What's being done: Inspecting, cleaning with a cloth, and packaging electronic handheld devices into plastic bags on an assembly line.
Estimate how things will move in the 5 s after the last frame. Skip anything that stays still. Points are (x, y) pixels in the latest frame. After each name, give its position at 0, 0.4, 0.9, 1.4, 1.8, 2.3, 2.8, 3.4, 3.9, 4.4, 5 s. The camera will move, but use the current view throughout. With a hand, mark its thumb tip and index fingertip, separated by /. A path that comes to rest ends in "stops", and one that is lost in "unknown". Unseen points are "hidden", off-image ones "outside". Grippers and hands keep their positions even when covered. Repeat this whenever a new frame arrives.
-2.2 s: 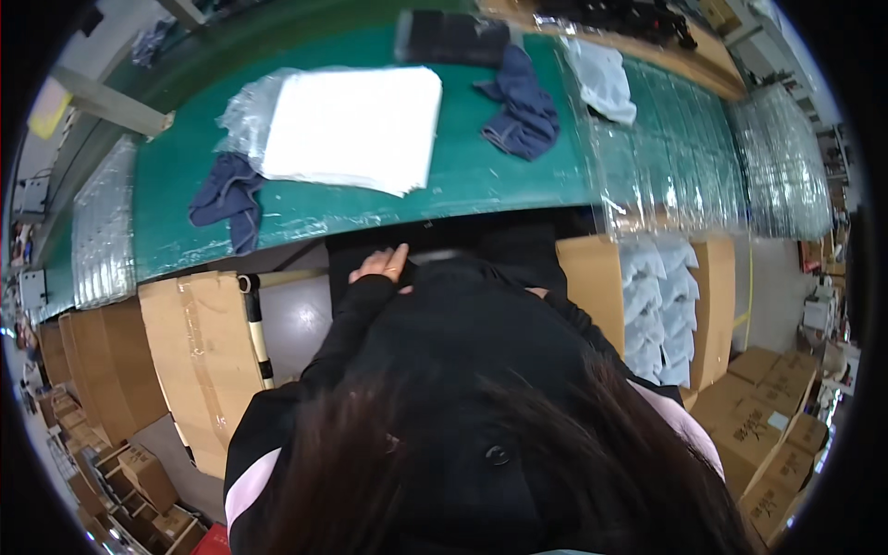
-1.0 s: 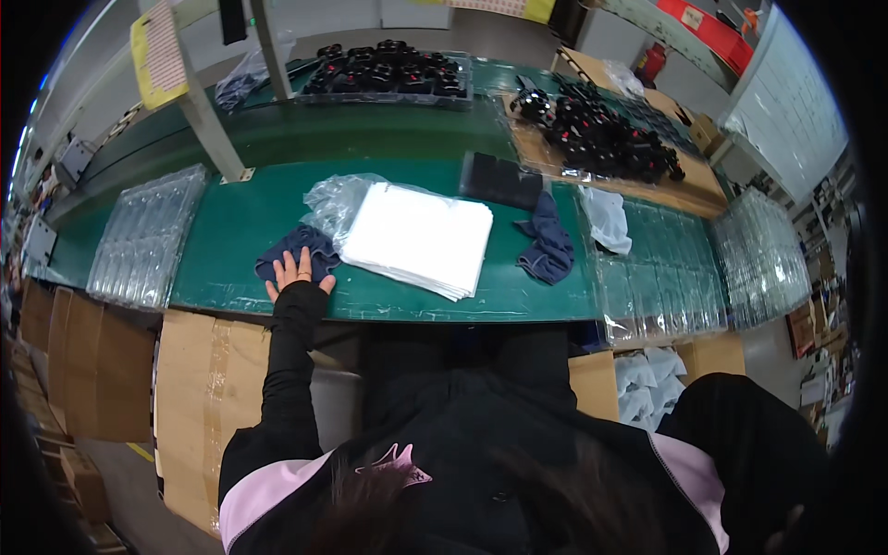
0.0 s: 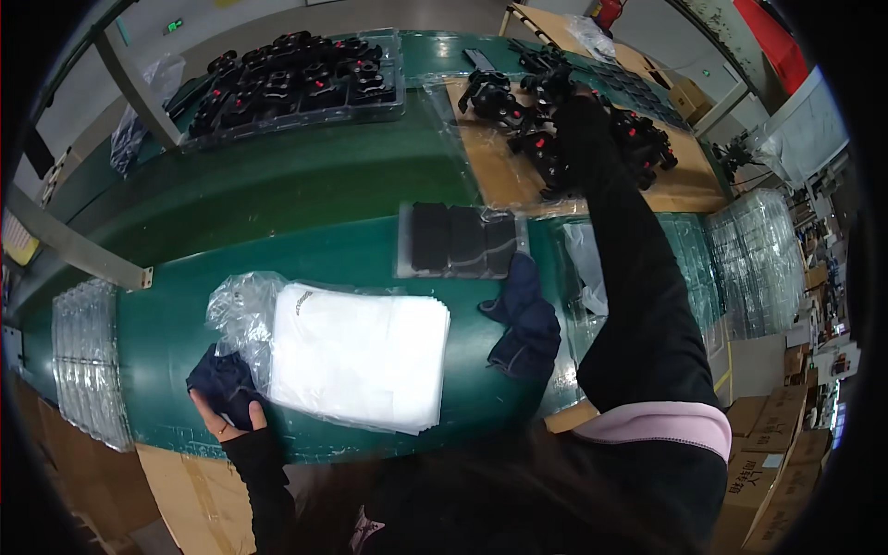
black clamp-style device holder: (558, 92) (452, 416) (402, 496) (359, 489) (240, 490) (155, 395) (172, 400) stops
dark blue cloth: (225, 382) (233, 417) stops
dark blue cloth: (524, 322) (524, 322) (524, 322) (524, 322) (524, 322) (524, 322) (524, 322) (524, 322) (524, 322) (513, 317) (519, 408)
stack of white plastic bags: (358, 357) (358, 357) (358, 357) (358, 357) (358, 357) (358, 357) (358, 357) (365, 393) (357, 400) (357, 400) (349, 360)
clear packet of black pads: (461, 241) (461, 241) (461, 241) (461, 241) (461, 241) (420, 235) (443, 289) (450, 286) (466, 296) (447, 305) (447, 283)
left hand: (250, 405)/(197, 389) (453, 467)/(392, 350) (334, 468)/(417, 417) (316, 409)/(368, 397) (207, 429)/(233, 410) (178, 389)/(144, 369) (342, 349)/(332, 282) (393, 343)/(376, 291) (447, 313)/(408, 258) (409, 405)/(406, 329) (389, 420)/(380, 374)
right hand: (546, 121)/(560, 90) (517, 420)/(477, 356) (438, 515)/(425, 515) (417, 549)/(422, 541) (453, 395)/(437, 350) (411, 220)/(433, 185) (465, 287)/(482, 247) (461, 329)/(457, 287) (477, 284)/(502, 241) (509, 313)/(508, 271) (476, 319)/(466, 289)

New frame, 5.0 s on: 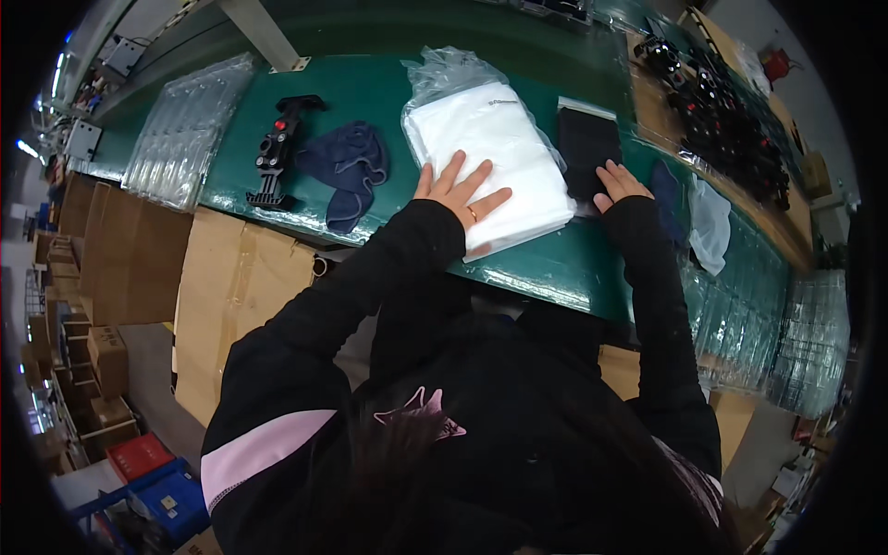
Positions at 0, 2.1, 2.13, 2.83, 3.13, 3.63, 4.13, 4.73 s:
black clamp-style device holder: (277, 153) (489, 210) (496, 212) (535, 230) (540, 233) (546, 236) (562, 241) (569, 240)
stack of white plastic bags: (488, 164) (463, 154) stops
black ribbed rubber pad: hidden (715, 219) (714, 223) (613, 219) (598, 225) (602, 227) (583, 238) (580, 241)
left hand: (491, 244)/(509, 191) (486, 250)/(480, 153) (505, 274)/(487, 155) (548, 322)/(537, 173) (544, 329)/(541, 178) (554, 331)/(545, 183) (546, 329)/(552, 186) (550, 297)/(566, 179)
right hand: (600, 198)/(602, 168) (734, 247)/(728, 209) (735, 243)/(725, 206) (638, 239)/(637, 231) (622, 245)/(619, 238) (628, 244)/(618, 241) (612, 248)/(603, 248) (605, 246)/(605, 249)

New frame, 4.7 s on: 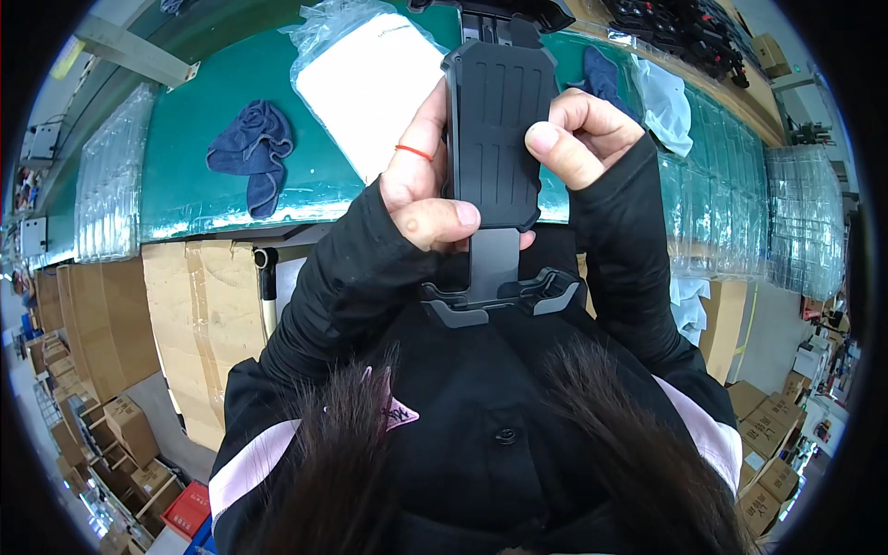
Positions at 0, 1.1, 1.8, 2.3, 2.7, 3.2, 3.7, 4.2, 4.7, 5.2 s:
black clamp-style device holder: (495, 144) (490, 154) (508, 161) (484, 162) (491, 170) (496, 179) (486, 175) (468, 165) (465, 144) (463, 142)
black ribbed rubber pad: (499, 136) (493, 154) (507, 164) (484, 162) (492, 171) (496, 182) (486, 176) (468, 165) (465, 144) (463, 142)
left hand: (475, 213)/(468, 75) (478, 210)/(443, 88) (486, 187)/(470, 102) (453, 145)/(471, 90) (448, 149)/(490, 98) (467, 169)/(486, 112) (456, 157)/(481, 105) (433, 131)/(460, 99) (423, 105)/(468, 92) (423, 100)/(470, 93)
right hand: (532, 134)/(537, 139) (523, 152)/(561, 164) (505, 103)/(511, 87) (538, 104)/(515, 78) (562, 126)/(531, 91) (558, 136)/(533, 107) (542, 110)/(525, 103) (501, 183)/(501, 96) (500, 207)/(509, 78) (497, 215)/(508, 76)

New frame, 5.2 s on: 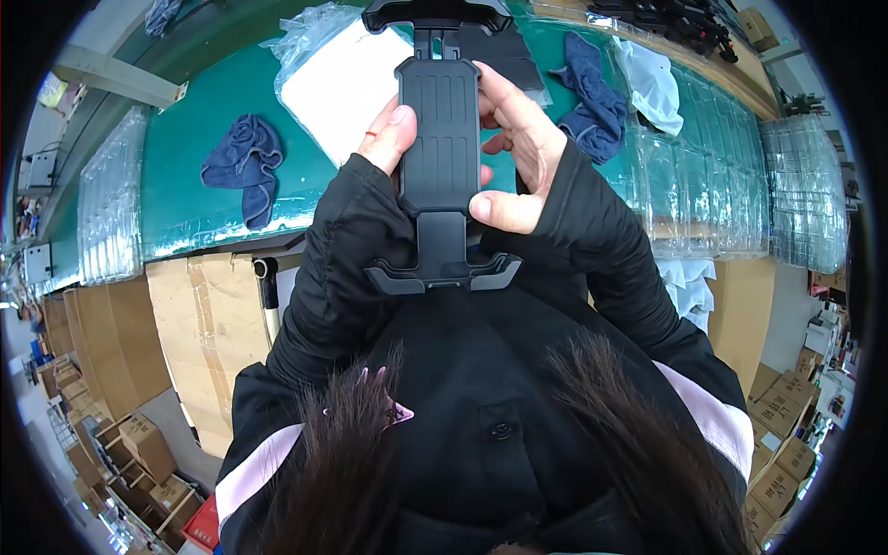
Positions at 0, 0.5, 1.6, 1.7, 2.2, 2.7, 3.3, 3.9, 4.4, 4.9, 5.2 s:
black clamp-style device holder: (440, 137) (442, 139) (443, 135) (444, 135) (438, 130) (475, 151) (464, 165) (434, 173) (441, 181) (448, 186) (445, 173)
black ribbed rubber pad: (440, 137) (442, 139) (443, 135) (444, 135) (438, 130) (474, 154) (464, 168) (434, 176) (441, 185) (448, 190) (445, 177)
left hand: (396, 99)/(446, 89) (396, 102)/(455, 96) (396, 105)/(446, 92) (394, 103)/(441, 90) (389, 104)/(451, 84) (451, 147)/(456, 99) (417, 117)/(438, 90) (349, 105)/(471, 131) (351, 114)/(473, 134) (374, 200)/(433, 113) (368, 170)/(462, 102)
right hand: (478, 207)/(481, 67) (485, 213)/(486, 70) (480, 218)/(480, 80) (475, 217)/(480, 80) (481, 196)/(495, 68) (517, 94)/(501, 92) (500, 120)/(495, 101) (484, 181)/(468, 94) (495, 109)/(474, 100) (509, 133)/(467, 96) (487, 118)/(458, 91)

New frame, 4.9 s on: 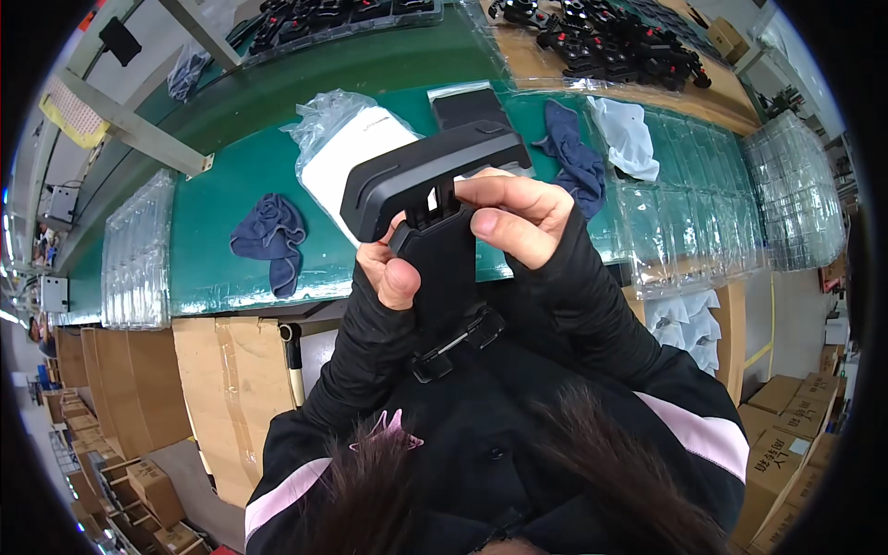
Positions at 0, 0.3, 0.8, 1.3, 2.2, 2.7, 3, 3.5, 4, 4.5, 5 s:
black clamp-style device holder: (440, 264) (436, 254) (366, 197) (355, 197) (403, 216) (437, 235) (452, 282) (407, 185) (416, 238) (467, 239) (515, 241)
dark blue cloth: (572, 157) (572, 157) (572, 157) (572, 157) (558, 194) (400, 337) (473, 152) (540, 232) (487, 260) (458, 238) (576, 173)
black ribbed rubber pad: (440, 266) (436, 257) (366, 197) (355, 197) (403, 216) (437, 235) (452, 286) (407, 185) (417, 241) hidden hidden
left hand: (385, 278)/(428, 201) (379, 259)/(449, 192) (311, 179)/(365, 163) (324, 161)/(373, 148) (342, 181)/(425, 172) (370, 201)/(459, 210) (379, 211)/(482, 210) (342, 140)/(425, 156) (374, 140)/(409, 145) (499, 232)/(498, 181) (514, 231)/(513, 187)
right hand: (478, 221)/(448, 194) (464, 209)/(443, 187) (478, 235)/(482, 184) (421, 339)/(423, 306) (550, 213)/(562, 187) (434, 392)/(411, 352) (466, 231)/(464, 181) (525, 364)/(535, 236) (490, 283)/(497, 244) (473, 330)/(459, 287) (538, 207)/(528, 180)

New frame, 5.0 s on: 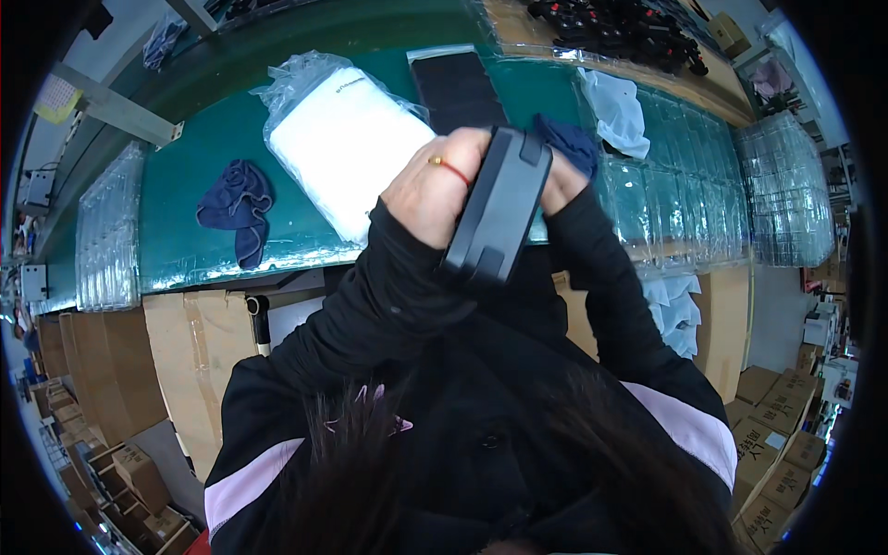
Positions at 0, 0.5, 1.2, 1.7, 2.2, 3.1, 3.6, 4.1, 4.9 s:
black clamp-style device holder: (497, 208) (478, 164) (373, 197) (479, 177) (439, 70) (431, 187) (426, 180) (484, 156) (507, 129)
clear packet of black pads: (457, 92) (457, 92) (457, 92) (457, 92) (470, 94) (498, 112) stops
translucent white plastic bag: hidden hidden hidden hidden hidden (374, 179) (374, 149) (496, 131) (510, 107)
left hand: (496, 197)/(496, 149) (466, 164)/(453, 117) (331, 176)/(368, 153) (297, 227)/(290, 188) (239, 195)/(240, 175) (372, 177)/(367, 180) (355, 171)/(351, 166) (493, 180)/(381, 111) (506, 247)/(528, 203)
right hand: (523, 176)/(512, 147) (555, 157)/(554, 122) (410, 345)/(423, 201) (505, 207)/(483, 176) (464, 53)/(422, 82) (459, 234)/(462, 179) (439, 211)/(464, 139) (490, 177)/(527, 189) (526, 178)/(585, 95)

